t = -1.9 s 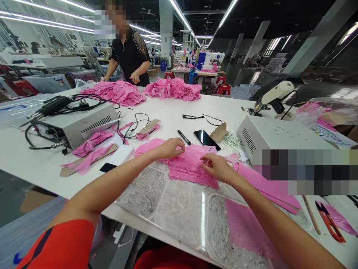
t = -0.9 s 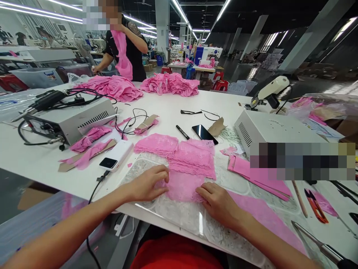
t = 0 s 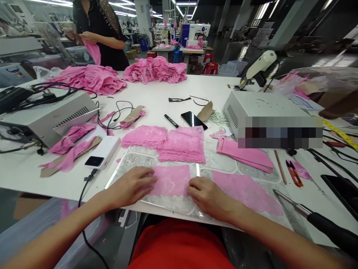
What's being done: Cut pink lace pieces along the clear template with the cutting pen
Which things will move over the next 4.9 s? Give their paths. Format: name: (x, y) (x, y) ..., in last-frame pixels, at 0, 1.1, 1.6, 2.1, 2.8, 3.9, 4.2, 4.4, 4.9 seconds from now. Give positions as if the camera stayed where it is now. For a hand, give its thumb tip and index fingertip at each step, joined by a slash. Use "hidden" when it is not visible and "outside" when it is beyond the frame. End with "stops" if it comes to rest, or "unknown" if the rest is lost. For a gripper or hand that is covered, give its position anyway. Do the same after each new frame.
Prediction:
small pink fabric scrap: (193, 131) (193, 130) (186, 122) (184, 122) stops
plain pink fabric piece: hidden hidden hidden hidden hidden (248, 152) (244, 149) (239, 149) (250, 183)
left hand: (149, 187)/(157, 182) (189, 132)/(187, 129) (188, 114)/(185, 112) (184, 127)/(184, 127) (199, 170)/(207, 170) (234, 146)/(230, 144) (236, 141)/(231, 141) (236, 140)/(233, 143) (228, 182)/(228, 187)

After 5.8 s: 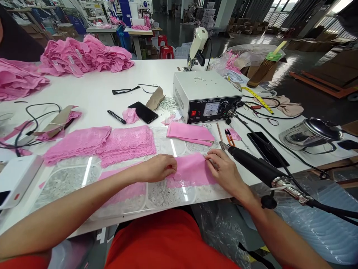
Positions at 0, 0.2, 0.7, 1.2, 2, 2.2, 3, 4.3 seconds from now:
plain pink fabric piece: (191, 168) (192, 169) (193, 168) (188, 168) (129, 185) (129, 184) (121, 186) (121, 186)
plain pink fabric piece: hidden hidden hidden (195, 173) (183, 169) (184, 169) (186, 163) (193, 166)
left hand: (171, 169)/(172, 175) (171, 169)/(172, 176) (173, 170)/(172, 176) (183, 179)/(187, 161) (95, 192)/(98, 187) (103, 190)/(109, 181) (173, 160)/(169, 167) (175, 172)/(171, 176)
right hand: (209, 160)/(204, 159) (214, 168)/(210, 164) (217, 174)/(215, 177) (194, 167)/(194, 170) (187, 163)/(187, 164) (194, 163)/(191, 163) (194, 167)/(196, 164) (214, 171)/(209, 172)

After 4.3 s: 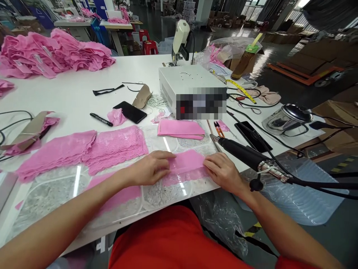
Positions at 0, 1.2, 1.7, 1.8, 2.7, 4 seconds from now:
plain pink fabric piece: (186, 162) (193, 170) stops
black cutting pen: (243, 155) (243, 155) (243, 155) (243, 155) hidden (313, 180)
left hand: (168, 170)/(166, 175) (195, 175)/(206, 165) (196, 179)/(210, 175) stops
right hand: (207, 164)/(202, 166) (222, 177)/(219, 174) (224, 176)/(222, 174) (224, 176)/(223, 174) unknown

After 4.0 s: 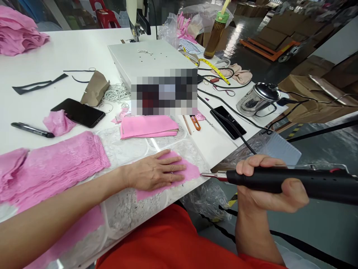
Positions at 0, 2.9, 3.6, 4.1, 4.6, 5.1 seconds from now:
black cutting pen: (285, 182) hidden (164, 214) (160, 216) (149, 209) (121, 230)
left hand: (171, 184)/(185, 179) (146, 188)/(155, 176) (146, 189)/(155, 176) (148, 190)/(157, 177) (100, 217)/(118, 203) (87, 260)/(102, 227)

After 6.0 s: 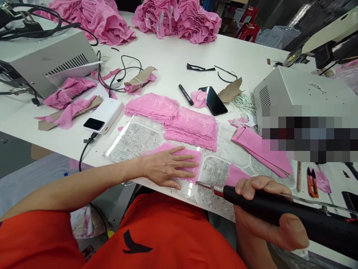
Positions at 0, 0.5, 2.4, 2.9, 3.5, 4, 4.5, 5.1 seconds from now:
black cutting pen: (282, 211) (279, 209) hidden hidden (195, 177) (171, 172) (152, 173) (151, 172)
left hand: (181, 191)/(194, 176) (175, 185)/(189, 171) (136, 168)/(145, 167) (129, 167)/(143, 166) (130, 167)/(144, 171) (125, 164)/(141, 165) (128, 163)/(143, 166) (128, 164)/(144, 166)

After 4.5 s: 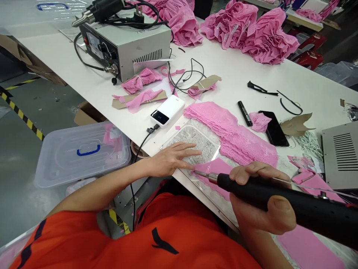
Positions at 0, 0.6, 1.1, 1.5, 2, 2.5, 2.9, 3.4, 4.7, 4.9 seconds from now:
black cutting pen: (274, 200) (272, 198) (315, 204) (340, 196) (335, 192) (330, 188) (341, 188) outside outside outside
left hand: (181, 161)/(195, 169) (179, 162)/(194, 169) (187, 164)/(201, 167) (208, 169)/(218, 167) (209, 170)/(215, 168) (208, 171)/(215, 169) (208, 169)/(216, 168) (247, 204)/(254, 199) (250, 213)/(258, 207) (246, 217)/(254, 214)
right hand: (275, 197)/(260, 174) (267, 192)/(254, 177) (311, 195)/(301, 180) (309, 175)/(305, 165) (304, 172)/(301, 163) (301, 169)/(297, 161) (317, 170)/(309, 162) outside outside outside

